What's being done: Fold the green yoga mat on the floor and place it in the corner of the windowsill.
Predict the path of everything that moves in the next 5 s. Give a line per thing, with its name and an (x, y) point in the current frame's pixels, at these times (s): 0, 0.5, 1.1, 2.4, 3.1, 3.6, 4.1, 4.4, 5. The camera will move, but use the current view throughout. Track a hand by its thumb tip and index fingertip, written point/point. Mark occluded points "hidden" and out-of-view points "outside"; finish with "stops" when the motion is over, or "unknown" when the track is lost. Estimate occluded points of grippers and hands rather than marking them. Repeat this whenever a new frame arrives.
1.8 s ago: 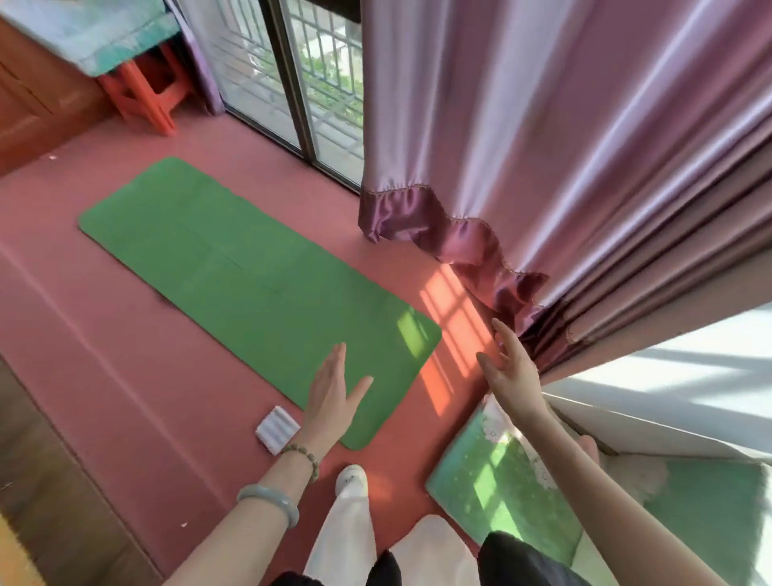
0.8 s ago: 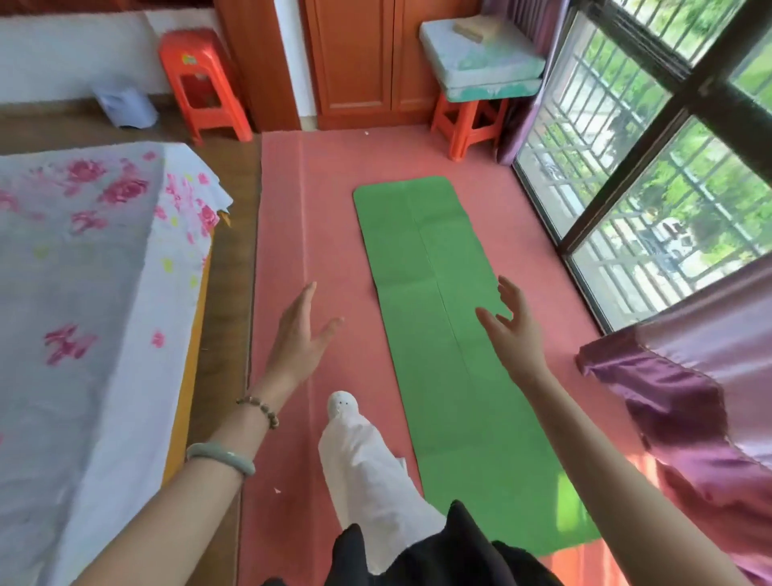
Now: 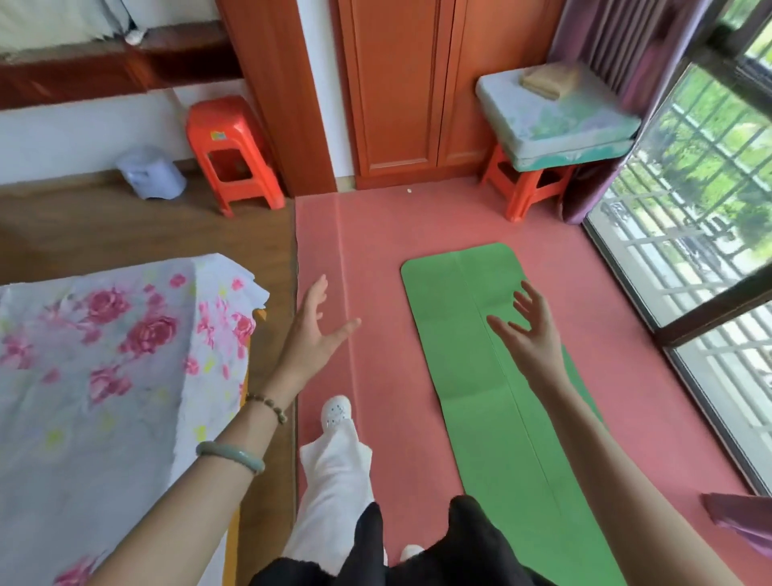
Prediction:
left hand: (362, 317)/(324, 274) (353, 130)/(345, 113) (436, 55)/(434, 36) (526, 24)/(559, 12) (551, 87)/(580, 92) (520, 136)/(542, 145) (495, 202)/(511, 208) (501, 242)/(517, 244) (492, 243)/(484, 262)
right hand: (489, 318)/(520, 281) (459, 171)/(499, 148) (497, 91)/(535, 79) (517, 62)/(541, 68) (507, 107)/(512, 120) (472, 145)/(472, 159) (458, 215)/(460, 229) (450, 260)/(452, 273) (435, 264)/(443, 275)

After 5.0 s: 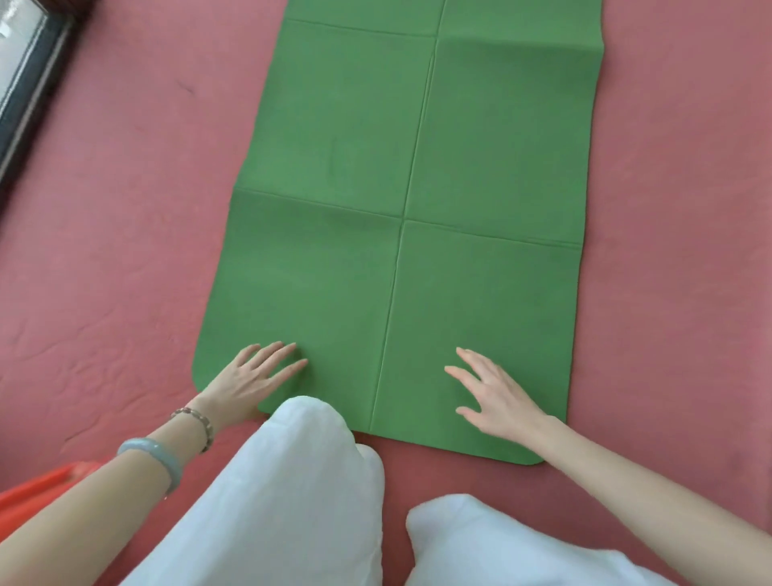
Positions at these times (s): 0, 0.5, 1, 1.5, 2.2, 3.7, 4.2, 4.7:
green and blue yoga mat: (413, 187) (410, 191) (447, 58) outside (440, 24) outside outside outside
left hand: (231, 414)/(300, 351) (256, 374)/(275, 362) (239, 175)/(219, 101) (340, 242)/(382, 162) (349, 239)/(372, 168) outside outside outside
right hand: (456, 406)/(446, 359) (470, 450)/(450, 406) (589, 199)/(584, 189) (600, 20)/(602, 18) (484, 255)/(473, 171) outside outside outside

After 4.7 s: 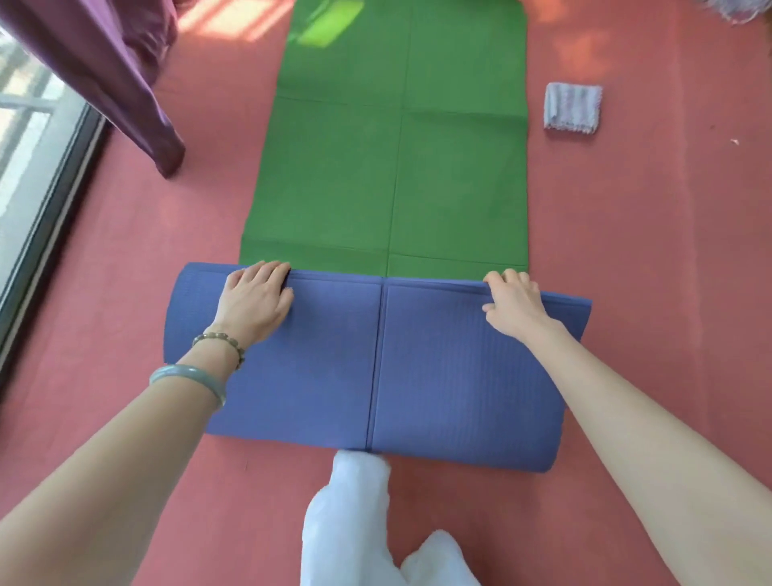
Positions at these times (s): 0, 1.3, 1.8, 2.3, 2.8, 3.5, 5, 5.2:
green and blue yoga mat: (388, 242) (385, 260) (388, 259) (408, 201) (398, 145) (398, 121) stops
left hand: (287, 288)/(283, 270) (328, 429)/(323, 377) (296, 429)/(328, 381) (319, 303)/(304, 297) (323, 148)/(307, 133) (371, 107)/(367, 87) (327, 244)/(353, 207) (347, 206)/(368, 188)
right hand: (489, 300)/(492, 281) (421, 438)/(422, 392) (439, 435)/(413, 383) (458, 324)/(450, 291) (484, 157)/(491, 132) (456, 108)/(463, 97) (462, 271)/(440, 228) (466, 265)/(449, 219)

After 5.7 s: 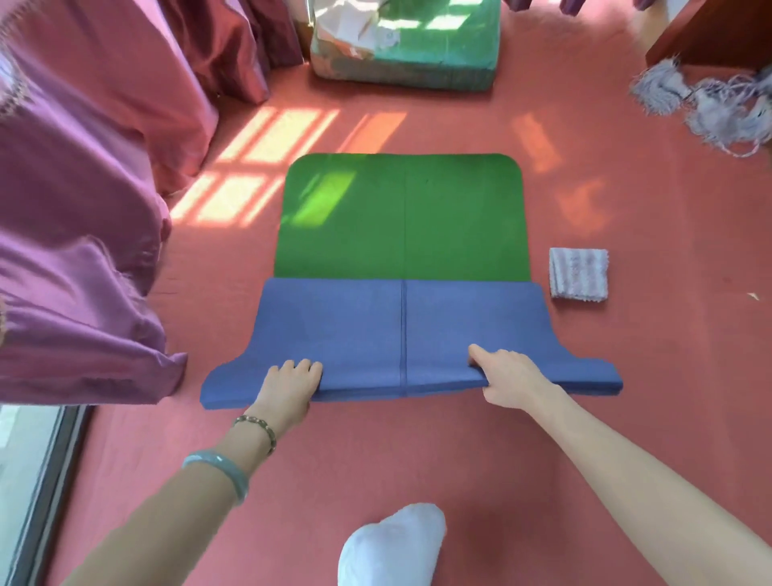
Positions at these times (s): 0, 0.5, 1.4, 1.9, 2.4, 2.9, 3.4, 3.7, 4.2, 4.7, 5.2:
green and blue yoga mat: (404, 288) (413, 189) (404, 197) (403, 188) (402, 199) (416, 112) outside outside outside outside outside
left hand: (284, 424)/(302, 396) (312, 227)/(316, 204) (356, 160)/(345, 135) (358, 155)/(344, 137) (352, 188)/(344, 166) (333, 147)/(310, 101) outside/(324, 21) outside outside outside outside
right hand: (495, 379)/(478, 361) (497, 225)/(493, 217) (458, 157)/(457, 150) (406, 158)/(411, 155) (405, 163)/(412, 159) (428, 99)/(421, 97) outside outside outside outside outside

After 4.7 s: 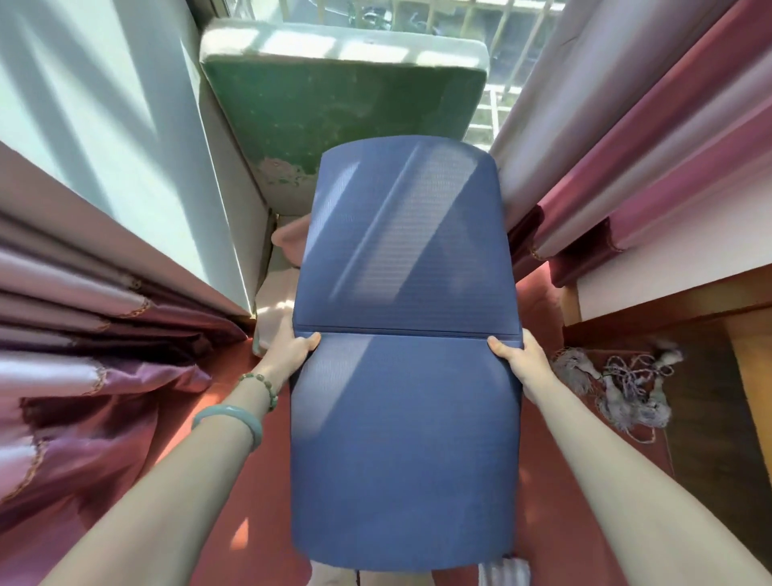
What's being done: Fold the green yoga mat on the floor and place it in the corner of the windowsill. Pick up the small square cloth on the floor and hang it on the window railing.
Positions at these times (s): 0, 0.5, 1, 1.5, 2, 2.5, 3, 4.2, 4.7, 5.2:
green and blue yoga mat: (408, 341) (414, 307) (398, 306) stops
left hand: (317, 337)/(309, 317) (345, 301)/(337, 291) (344, 304)/(334, 300) (367, 303)/(357, 282) (364, 295)/(353, 270) (417, 267)/(383, 205) (489, 389)/(427, 298) outside outside outside
right hand: (487, 341)/(497, 333) (466, 306)/(475, 300) (441, 304)/(446, 301) (421, 300)/(430, 276) (427, 303)/(434, 274) (499, 274)/(524, 215) (620, 399)/(677, 308) outside outside outside

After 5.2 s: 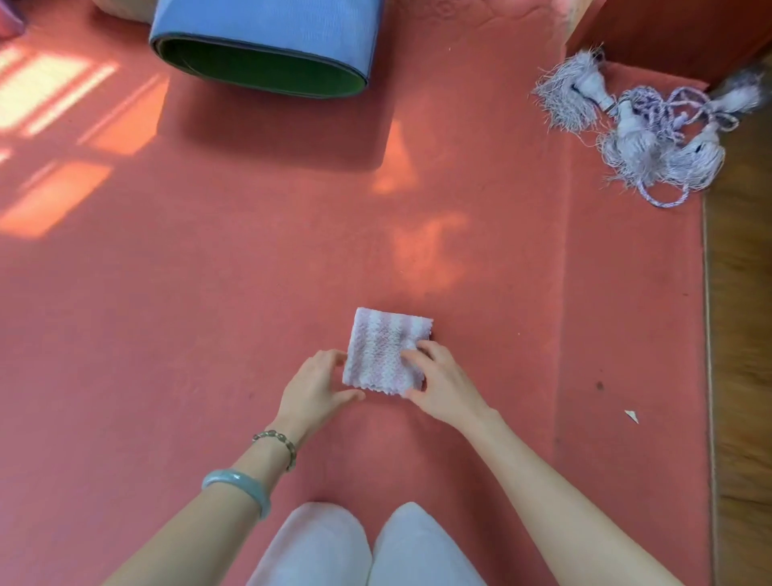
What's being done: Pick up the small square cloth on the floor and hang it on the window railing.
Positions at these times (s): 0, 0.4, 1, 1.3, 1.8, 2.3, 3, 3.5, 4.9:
left hand: (363, 395)/(348, 361) (363, 376)/(341, 385) unknown
right hand: (405, 392)/(404, 352) (438, 369)/(422, 363) unknown

